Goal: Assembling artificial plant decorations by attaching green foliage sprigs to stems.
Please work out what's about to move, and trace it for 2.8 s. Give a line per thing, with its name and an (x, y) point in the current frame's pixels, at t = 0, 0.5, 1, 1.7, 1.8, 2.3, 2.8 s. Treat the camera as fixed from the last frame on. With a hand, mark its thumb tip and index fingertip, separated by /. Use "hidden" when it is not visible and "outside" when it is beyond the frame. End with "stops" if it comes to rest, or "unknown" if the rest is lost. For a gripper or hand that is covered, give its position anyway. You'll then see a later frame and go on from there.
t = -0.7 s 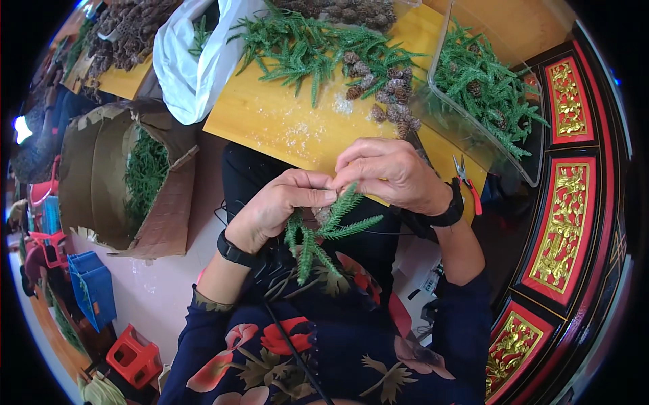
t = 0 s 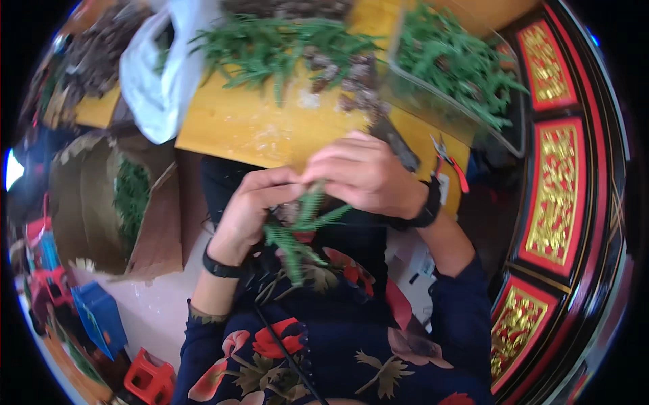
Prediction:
green pine sprig with pinecone: (299, 221) (350, 219) (378, 230) (373, 219) (371, 222) (359, 199) (319, 188)
left hand: (298, 190)/(305, 190) (349, 190)/(349, 188) (374, 199)/(371, 196) (365, 190)/(364, 190) (363, 189)/(362, 189) (353, 179)/(354, 178) (319, 164)/(322, 159)
right hand: (321, 189)/(313, 179) (374, 195)/(374, 182) (400, 203)/(404, 194) (390, 192)/(394, 193) (392, 196)/(396, 196) (414, 163)/(423, 155) (439, 176)/(458, 163)

